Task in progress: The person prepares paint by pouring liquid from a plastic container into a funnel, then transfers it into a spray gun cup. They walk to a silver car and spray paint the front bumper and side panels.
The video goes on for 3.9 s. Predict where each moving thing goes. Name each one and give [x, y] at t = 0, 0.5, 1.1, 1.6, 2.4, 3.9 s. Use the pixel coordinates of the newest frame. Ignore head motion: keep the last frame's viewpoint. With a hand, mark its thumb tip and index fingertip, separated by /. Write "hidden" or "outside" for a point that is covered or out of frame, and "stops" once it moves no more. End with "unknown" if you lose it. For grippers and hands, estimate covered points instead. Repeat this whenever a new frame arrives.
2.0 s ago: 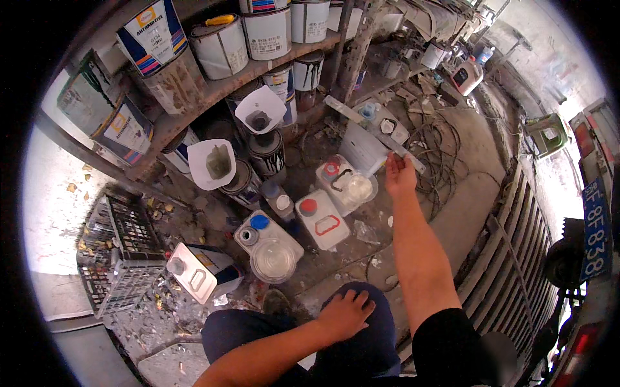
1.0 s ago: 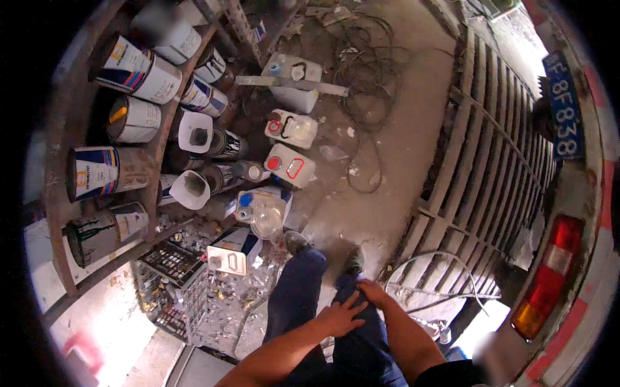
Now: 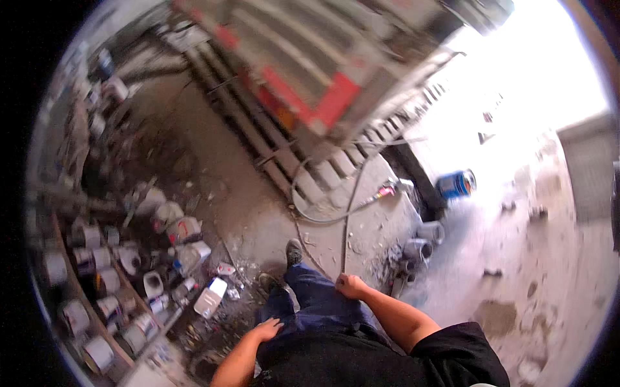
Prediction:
paint spray gun with plastic cup: [396, 188] [396, 188] [396, 188] [398, 186] [438, 178] outside
left hand: [282, 325]/[278, 320] [289, 309]/[275, 302] [333, 250]/[324, 250] [377, 195]/[377, 187] [423, 189]/[421, 184] [245, 350]/[238, 349]
right hand: [336, 286]/[340, 284] [387, 304]/[386, 309] [394, 266]/[392, 265] [409, 257]/[408, 256] [397, 253]/[395, 256] [353, 237]/[348, 235]

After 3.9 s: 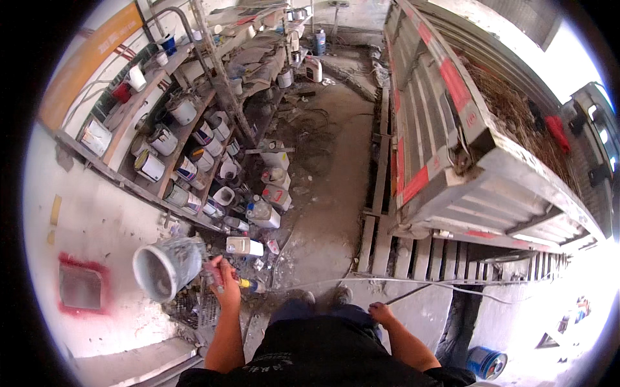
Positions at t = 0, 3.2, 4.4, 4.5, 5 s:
paint spray gun with plastic cup: [189, 269] [245, 168] [226, 204] [224, 201] [220, 156]
white paper cone strainer: hidden hidden [246, 164] [248, 162] [248, 135]
stack of white paper cone strainers: hidden [231, 11] [234, 131] [241, 113] [269, 115]
left hand: [224, 263]/[221, 259] [254, 151]/[253, 160] [249, 176]/[240, 182] [248, 174]/[239, 180] [249, 143]/[242, 149]
right hand: [366, 312]/[365, 309] [233, 2]/[232, 3] [234, 120]/[229, 121] [238, 104]/[231, 107] [261, 111]/[269, 117]

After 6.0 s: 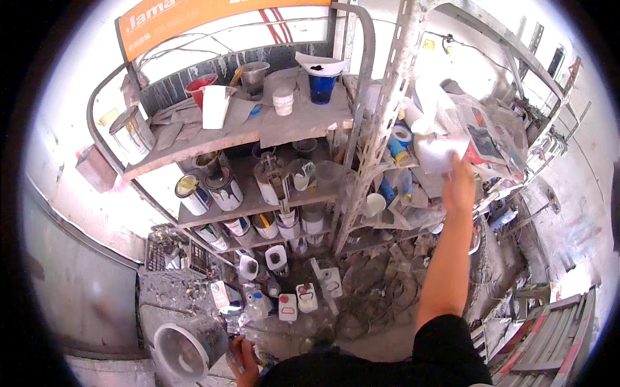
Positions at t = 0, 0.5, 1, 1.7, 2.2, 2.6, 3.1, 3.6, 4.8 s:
paint spray gun with plastic cup: [203, 346] [167, 339] [129, 342] [115, 322] [110, 316] [114, 314] [117, 316] [116, 313] [149, 327]
white paper cone strainer: [306, 294] [230, 332] [170, 364] [149, 356] [129, 352] [131, 348] [141, 353] [146, 343] [95, 332]
left hand: [244, 342]/[243, 338] [205, 345]/[204, 338] [157, 358]/[158, 351] [142, 347]/[141, 340] [127, 344]/[127, 341] [129, 343]/[129, 341] [133, 345]/[133, 344] [134, 343]/[135, 340] [160, 360]/[158, 351]
right hand: [457, 155]/[450, 152] [233, 343]/[236, 338] [176, 382]/[165, 367] [157, 367]/[158, 354] [125, 343]/[130, 343] [126, 341]/[130, 340] [146, 354]/[153, 354] [157, 358]/[164, 354] [101, 358]/[96, 343]

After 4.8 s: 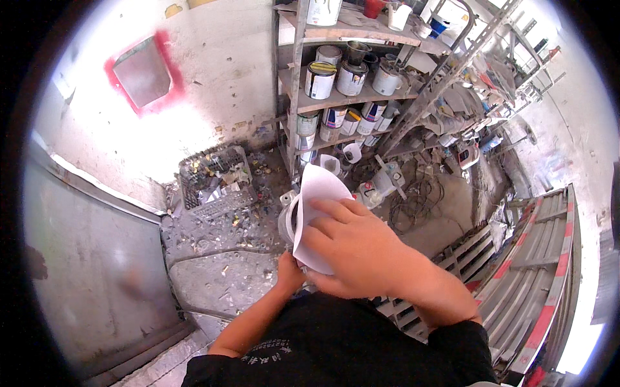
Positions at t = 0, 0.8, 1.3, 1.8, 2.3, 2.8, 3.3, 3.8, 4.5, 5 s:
paint spray gun with plastic cup: [290, 226] [293, 266] [255, 226] [256, 204] [255, 207] [256, 211] [270, 223] [294, 227] [306, 225] [306, 222]
white paper cone strainer: [318, 208] [300, 217] [217, 218] [232, 185] [234, 189] [235, 197] [243, 213] [273, 212] [314, 196] [315, 195]
clear plastic cup: hidden hidden [376, 198] [376, 198] [376, 198] [377, 198] [378, 198] [377, 193] [335, 188] [324, 189]
left hand: [314, 266]/[309, 254] [301, 264]/[303, 249] [280, 247]/[279, 247] [280, 226]/[279, 228] [277, 227]/[274, 226] [278, 230]/[275, 231] [289, 239]/[286, 241] [300, 239]/[299, 239] [308, 233]/[308, 232] [310, 231]/[309, 229]
right hand: [323, 267]/[314, 237] [384, 222]/[384, 185] [380, 257]/[378, 257] [372, 232]/[370, 233] [374, 207]/[373, 208] [376, 203]/[375, 203] [378, 204]/[378, 203] [383, 200]/[382, 200] [350, 190]/[348, 191] [337, 190]/[338, 193]

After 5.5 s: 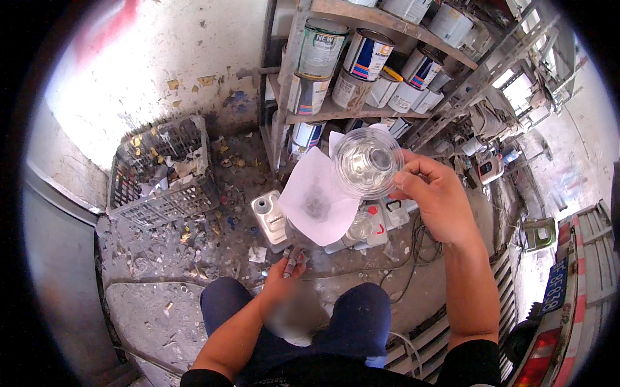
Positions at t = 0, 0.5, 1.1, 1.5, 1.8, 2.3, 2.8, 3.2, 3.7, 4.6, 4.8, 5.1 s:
paint spray gun with plastic cup: [295, 251] [294, 251] [296, 250] [295, 252] [295, 253] [296, 256] [298, 259] [300, 262] [290, 272] [276, 264] [275, 265] [267, 288]
white paper cone strainer: [317, 199] [315, 199] [316, 200] [315, 201] [314, 201] [314, 205] [318, 208] [322, 212] [300, 214] [236, 236] [236, 234] [258, 229]
clear plastic cup: [368, 164] [360, 160] [361, 161] [356, 161] [349, 167] [361, 176] [384, 173] [397, 180] [445, 177] [405, 216] stops
left hand: [304, 268]/[301, 261] [303, 267]/[301, 259] [303, 267]/[301, 260] [302, 269]/[301, 262] [302, 269]/[300, 262] [303, 270]/[301, 266] [305, 273]/[303, 267] [309, 271]/[307, 268] [300, 276]/[298, 269] [280, 282]/[276, 283] [278, 282]/[275, 283] [283, 280]/[282, 276]
right hand: [398, 177]/[395, 180] [393, 177]/[394, 177] [390, 184]/[394, 179] [377, 199]/[382, 195] [375, 212]/[380, 200] [378, 223]/[385, 215] [383, 216]/[392, 210] [399, 204]/[400, 201] [451, 194]/[448, 193] [404, 225]/[402, 226] [406, 226]/[402, 227] [388, 241]/[384, 244]

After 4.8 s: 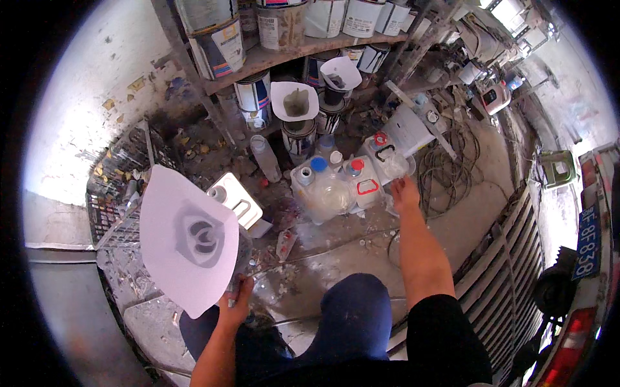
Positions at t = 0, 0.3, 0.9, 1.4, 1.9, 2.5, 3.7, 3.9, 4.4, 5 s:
paint spray gun with plastic cup: [241, 263] [239, 292] [244, 270] [246, 267] [248, 264] [260, 246] [271, 242] stops
white paper cone strainer: [190, 240] [213, 227] [227, 202] [233, 199] [241, 195] [267, 185] [290, 185] stops
clear plastic cup: [331, 197] [331, 197] [331, 197] [331, 197] [335, 194] [336, 164] [279, 153] [276, 153] [271, 158] [261, 165]
left hand: [249, 283]/[246, 284] [255, 279]/[253, 274] [256, 267]/[252, 262] [257, 266]/[254, 258] [260, 265]/[255, 259] [269, 261]/[265, 255] [278, 260]/[276, 254] [280, 259]/[277, 254] [280, 260]/[277, 253] [282, 259]/[279, 248]
right hand: [404, 176]/[400, 178] [383, 201]/[378, 205] [327, 220]/[326, 217] [330, 212]/[330, 212] [341, 214]/[342, 213] [367, 188]/[361, 188] [333, 178]/[336, 178] [333, 179]/[337, 177] [333, 184]/[340, 185] [328, 191]/[337, 190]

